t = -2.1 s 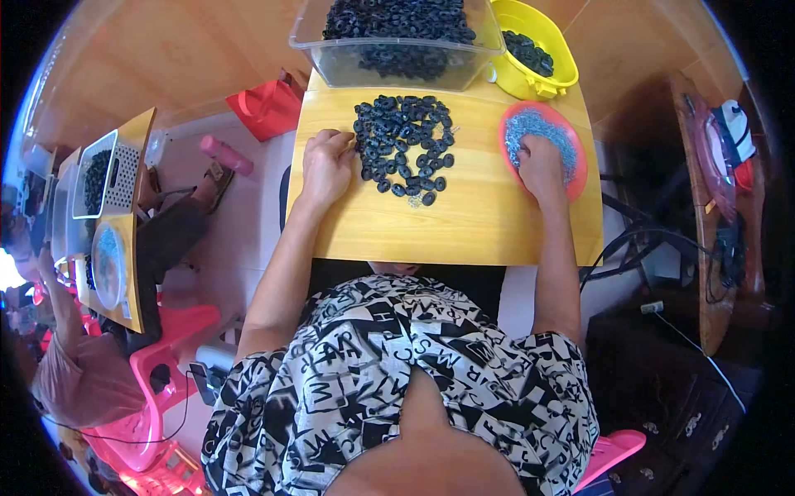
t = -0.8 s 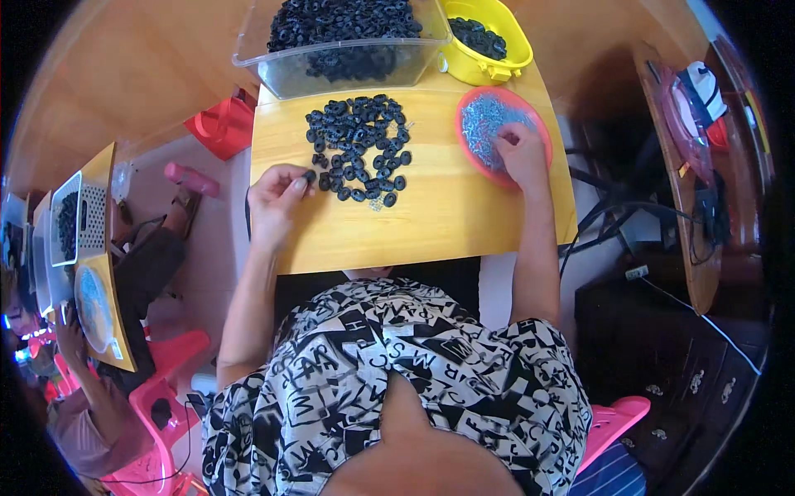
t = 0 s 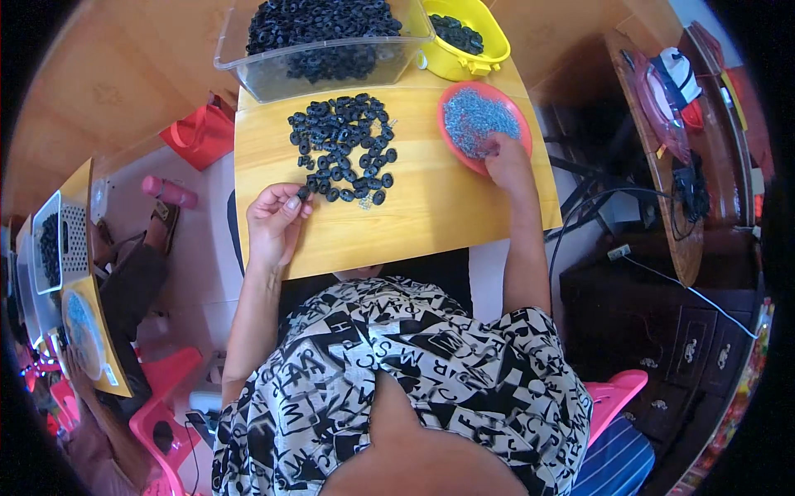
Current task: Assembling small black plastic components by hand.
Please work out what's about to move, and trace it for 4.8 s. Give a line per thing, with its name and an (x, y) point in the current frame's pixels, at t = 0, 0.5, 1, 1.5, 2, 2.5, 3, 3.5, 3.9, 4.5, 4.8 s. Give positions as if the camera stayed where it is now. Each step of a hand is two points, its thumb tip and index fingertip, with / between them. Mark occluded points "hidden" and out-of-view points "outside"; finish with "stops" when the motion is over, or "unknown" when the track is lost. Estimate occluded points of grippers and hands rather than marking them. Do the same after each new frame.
black oval plastic shell: (303, 192) (309, 191) (315, 194) (291, 189) (308, 197) (287, 184) (290, 184) (299, 186) (305, 192) stops
small black plastic insert: hidden hidden hidden hidden hidden (303, 162) (309, 164) (307, 184) (312, 189) (312, 189) hidden
left hand: (298, 201)/(301, 190) (304, 196)/(311, 183) (308, 196)/(313, 180) (291, 192)/(290, 181) (306, 202)/(307, 188) (282, 193)/(286, 178) (286, 194)/(287, 178) (293, 192)/(298, 178) (305, 194)/(308, 182) stops
right hand: (493, 155)/(490, 145) (460, 142)/(454, 140) (324, 186)/(321, 188) (320, 197)/(314, 192) (316, 196)/(318, 190) (315, 164)/(314, 161) (312, 161)/(305, 159) (312, 187)/(307, 180) (315, 190)/(317, 188) stops

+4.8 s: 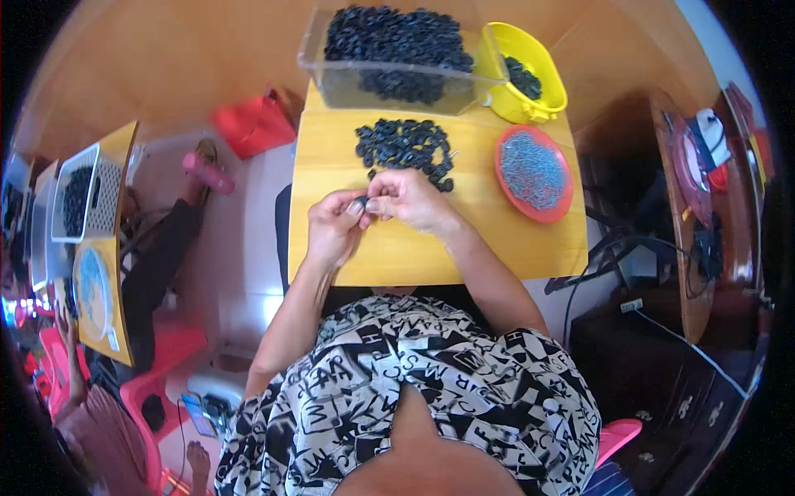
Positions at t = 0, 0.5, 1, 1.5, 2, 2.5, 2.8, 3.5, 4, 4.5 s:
black oval plastic shell: (361, 202) (531, 90) hidden hidden hidden hidden hidden hidden hidden hidden
left hand: (362, 206)/(366, 196) (362, 205)/(366, 191) (350, 197)/(346, 184) (363, 209)/(365, 194) (349, 195)/(354, 185) (355, 210)/(358, 194) (361, 215)/(363, 200) (347, 203)/(351, 185) (357, 206)/(359, 189) (355, 196)/(355, 183)
right hand: (368, 208)/(372, 207) (534, 95)/(530, 96) (521, 179)/(526, 169) (519, 185)/(520, 176) (534, 175)/(532, 171) (409, 203)/(408, 197) (378, 204)/(377, 199) (383, 179)/(386, 173) (380, 178)/(384, 170) (377, 170)/(372, 158)

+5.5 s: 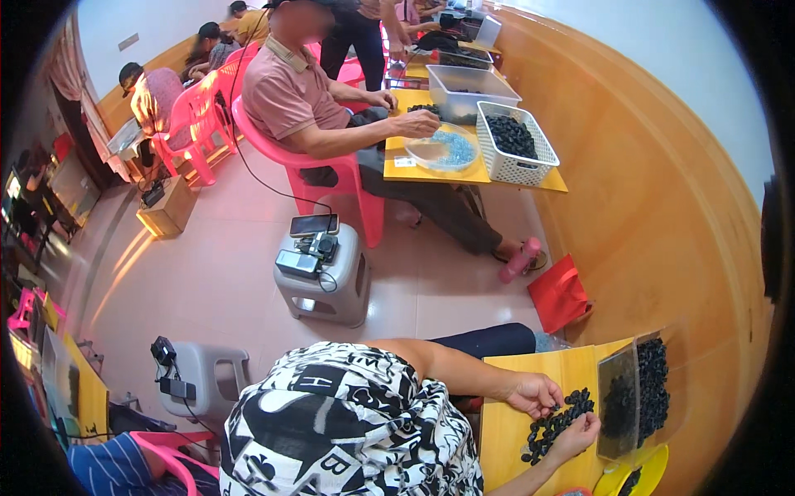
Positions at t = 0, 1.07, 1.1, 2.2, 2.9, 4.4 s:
right hand: (586, 418)/(589, 415) (570, 427)/(573, 424) (570, 427)/(574, 424) (579, 417)/(582, 415) (587, 439)/(592, 436) (555, 425)/(560, 423)

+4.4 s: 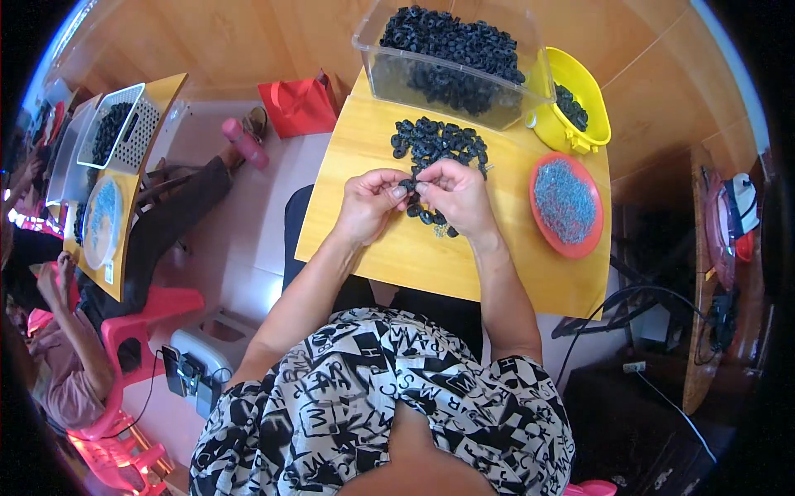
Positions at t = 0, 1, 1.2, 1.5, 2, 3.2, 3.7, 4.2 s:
black oval plastic shell: (407, 185) (407, 188) (410, 195) (413, 202) (412, 192) hidden hidden hidden
black oval plastic shell: (412, 211) hidden hidden hidden hidden (416, 208) (408, 197) (402, 178)
small black plastic insert: (415, 185) (414, 188) (416, 195) (418, 202) hidden hidden hidden hidden
left hand: (406, 189)/(409, 178) (406, 193)/(409, 184) (406, 198)/(410, 187) (412, 205)/(418, 197) (412, 197)/(415, 182) (409, 200)/(410, 189) (405, 195)/(405, 190) (399, 184)/(394, 174)
right hand: (421, 188)/(420, 182) (419, 189)/(419, 187) (421, 192)/(420, 191) (418, 201)/(419, 200) (428, 190)/(425, 190) (545, 207)/(549, 200) (557, 195)/(558, 190) (573, 191)/(571, 186)

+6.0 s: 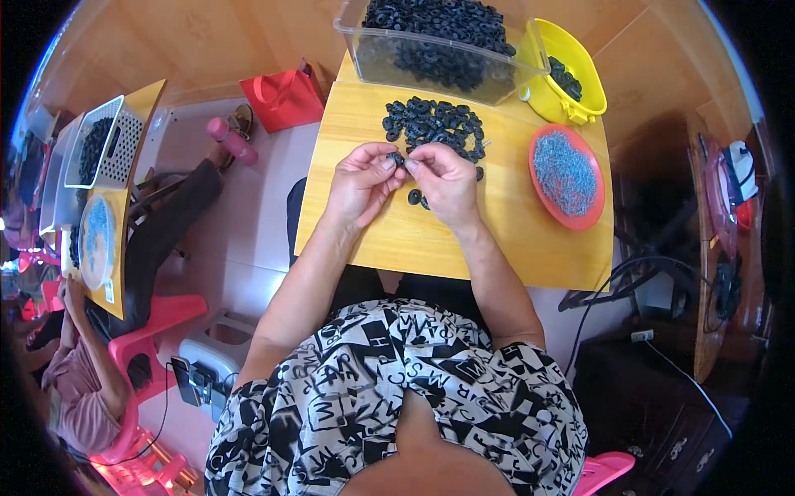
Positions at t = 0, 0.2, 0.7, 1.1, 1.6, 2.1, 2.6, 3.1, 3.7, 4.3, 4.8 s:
black oval plastic shell: (395, 159) (397, 164) (372, 143) (378, 149) (400, 160) (405, 163) (408, 172) (411, 175) (506, 118) hidden hidden
small black plastic insert: hidden hidden (404, 165) (403, 162) (417, 159) (413, 165) (414, 172) (417, 175) hidden hidden hidden
left hand: (391, 162)/(394, 149) (398, 167)/(399, 156) (363, 149)/(374, 141) (368, 153)/(376, 143) (394, 164)/(400, 153) (400, 168)/(406, 159) (407, 174)/(412, 169) (407, 176)/(412, 169) (400, 170)/(394, 145) (390, 180)/(397, 171) (404, 192)/(409, 179)
right hand: (411, 165)/(411, 161) (408, 169)/(411, 164) (435, 151)/(436, 144) (408, 171)/(410, 168) (425, 161)/(420, 150) (420, 164)/(417, 155) (417, 175)/(419, 172) (420, 173)/(419, 170) (525, 129)/(522, 126) (555, 186)/(553, 173) (552, 187)/(554, 179)

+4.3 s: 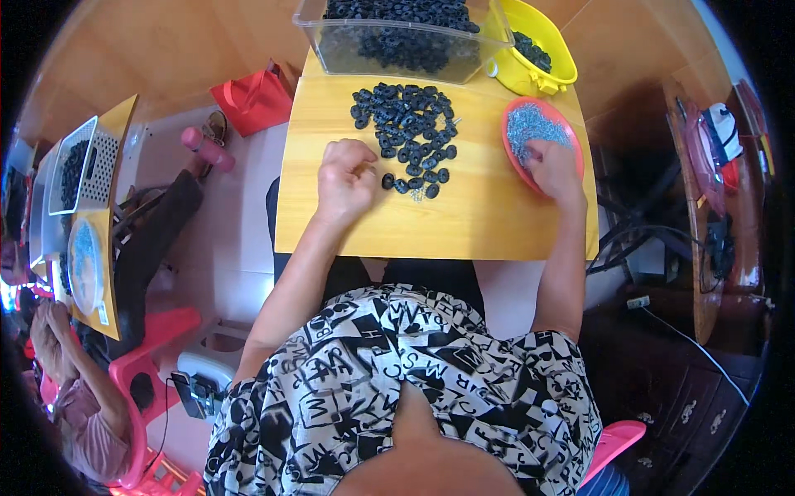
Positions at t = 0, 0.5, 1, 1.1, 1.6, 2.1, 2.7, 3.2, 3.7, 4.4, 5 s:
black oval plastic shell: (388, 181) (382, 169) (366, 151) (368, 151) (368, 151) (369, 150) (374, 148) (385, 160) (388, 166) (374, 151) (365, 148)
left hand: (364, 168)/(370, 158) (379, 179)/(382, 165) (370, 161)/(369, 147) (372, 159)/(368, 144) (371, 159)/(369, 144) (373, 157)/(370, 142) (379, 155)/(373, 138) (386, 166)/(386, 149) (393, 173)/(394, 158) (378, 161)/(378, 145) (371, 156)/(369, 141)
right hand: (533, 160)/(530, 148) (531, 161)/(532, 154) (542, 157)/(542, 148) (543, 156)/(541, 148) (538, 157)/(545, 156) (532, 159)/(533, 152) (545, 154)/(548, 149) (421, 157)/(420, 150) (394, 164)/(395, 158) (395, 119)/(393, 109) (375, 120)/(373, 111)

